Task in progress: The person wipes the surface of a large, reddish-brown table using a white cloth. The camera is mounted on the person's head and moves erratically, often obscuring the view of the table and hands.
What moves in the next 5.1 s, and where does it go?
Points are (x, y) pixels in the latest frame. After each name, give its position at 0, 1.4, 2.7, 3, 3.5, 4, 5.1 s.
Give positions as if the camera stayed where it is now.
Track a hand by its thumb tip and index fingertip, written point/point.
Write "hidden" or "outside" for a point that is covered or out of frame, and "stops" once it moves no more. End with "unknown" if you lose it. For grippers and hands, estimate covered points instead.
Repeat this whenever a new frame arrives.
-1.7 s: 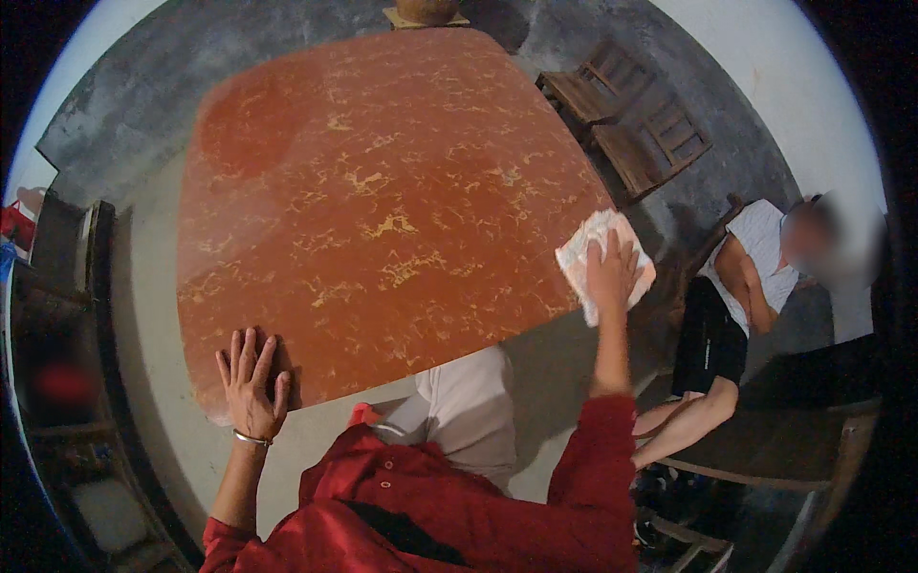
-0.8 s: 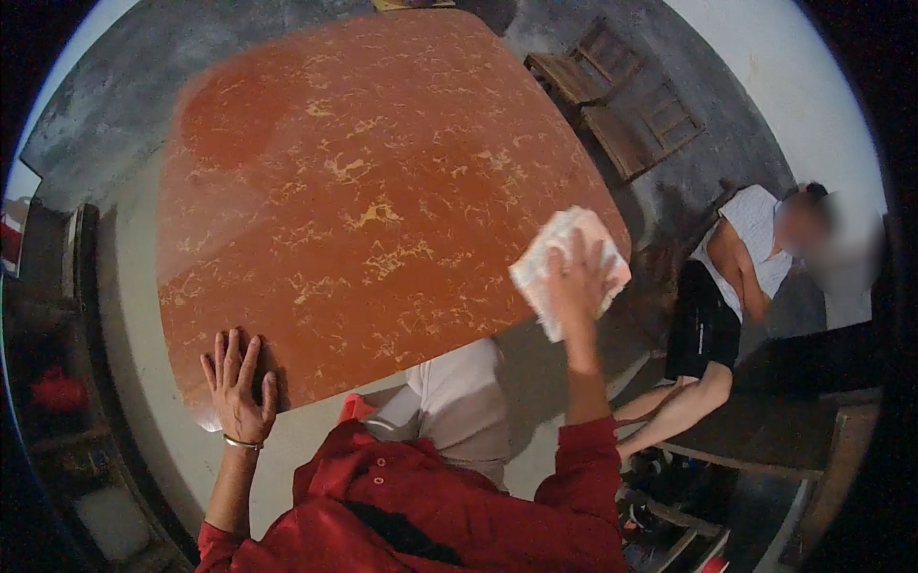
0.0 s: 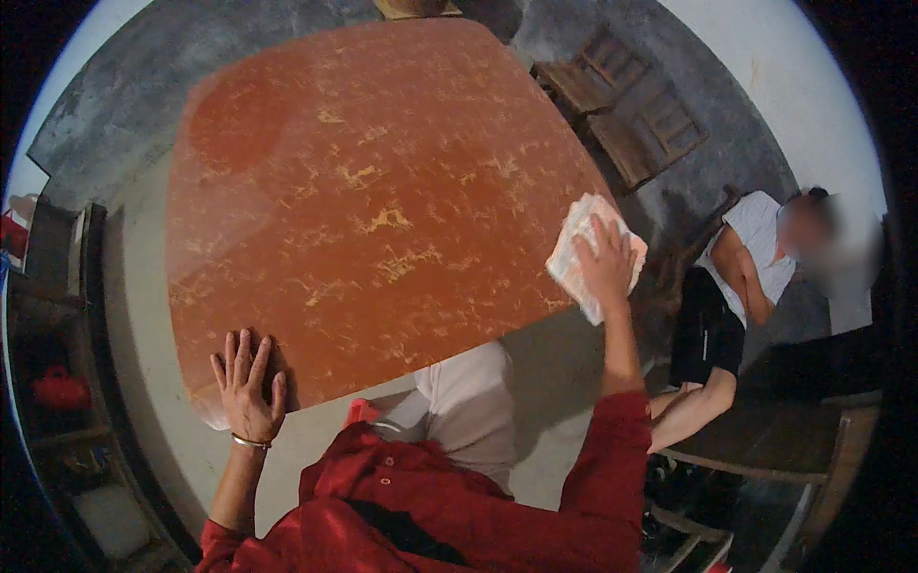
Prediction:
white and orange cloth: (595, 256) (552, 271) (579, 264) (577, 194) (558, 270) (449, 198) (603, 245)
right hand: (579, 240)/(599, 217) (529, 267)/(547, 231) (558, 247)/(582, 221) (550, 179)/(571, 162) (533, 266)/(550, 233) (420, 209)/(431, 171) (581, 223)/(610, 208)

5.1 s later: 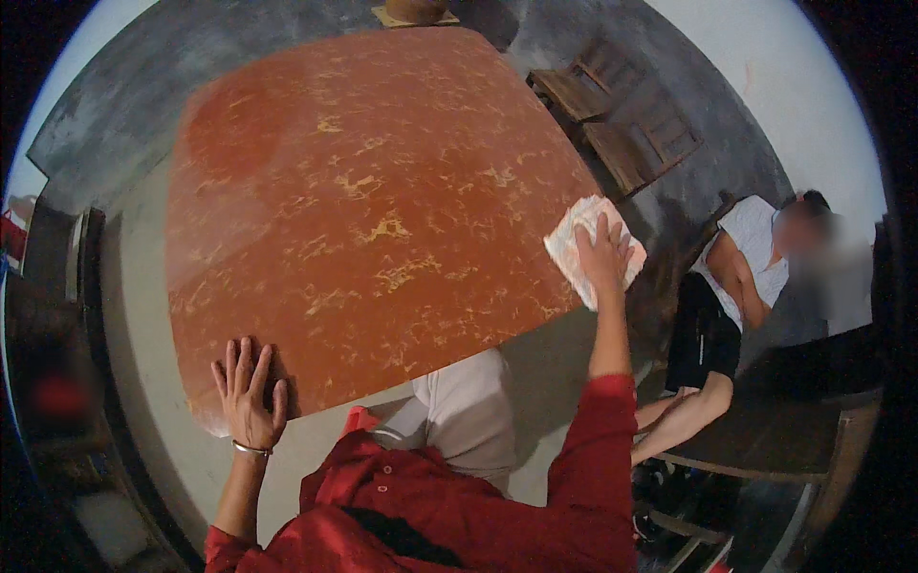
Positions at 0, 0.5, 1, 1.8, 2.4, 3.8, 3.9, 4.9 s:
white and orange cloth: (594, 251) (521, 296) (501, 186) (498, 296) (498, 296) (575, 228) (569, 224) (375, 245)
right hand: (572, 230)/(600, 214) (492, 303)/(508, 255) (468, 182)/(491, 151) outside outside (548, 218)/(567, 195) (533, 219)/(552, 194) (361, 281)/(353, 232)

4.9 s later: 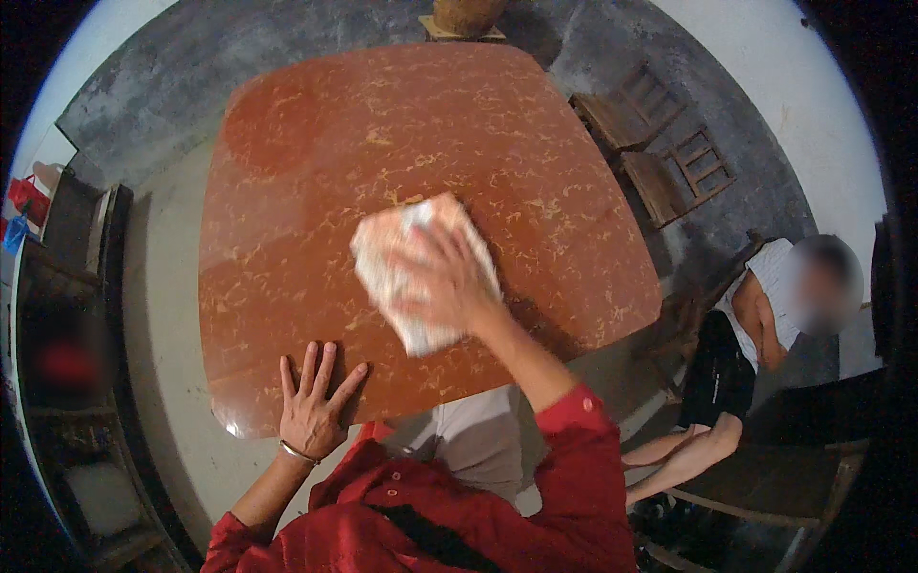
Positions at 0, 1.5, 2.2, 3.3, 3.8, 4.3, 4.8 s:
white and orange cloth: (425, 271) (578, 326) (551, 327) (523, 226) (508, 259) (427, 318) (375, 249)
right hand: (403, 301)/(399, 251) (548, 324)/(577, 288) (520, 333)/(541, 290) (485, 222)/(512, 192) (471, 263)/(489, 222) (405, 335)/(405, 285) (348, 264)/(353, 218)

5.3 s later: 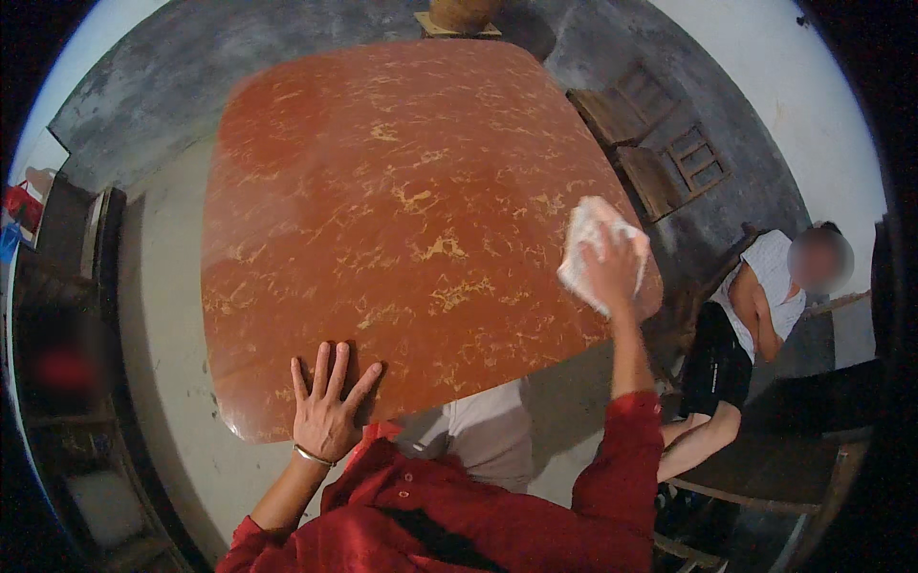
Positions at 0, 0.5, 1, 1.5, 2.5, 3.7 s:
white and orange cloth: (602, 255) (484, 168) (443, 295) (350, 305) (536, 303) (590, 264)
left hand: (365, 399)/(378, 365) (364, 401)/(377, 368) (365, 402)/(377, 361) (349, 396)/(368, 359) (355, 396)/(371, 363) (348, 388)/(361, 354)
right hand: (577, 249)/(598, 223) (445, 171)/(458, 139) (422, 317)/(414, 272) (336, 335)/(320, 291) (512, 312)/(518, 273) (624, 295)/(644, 272)

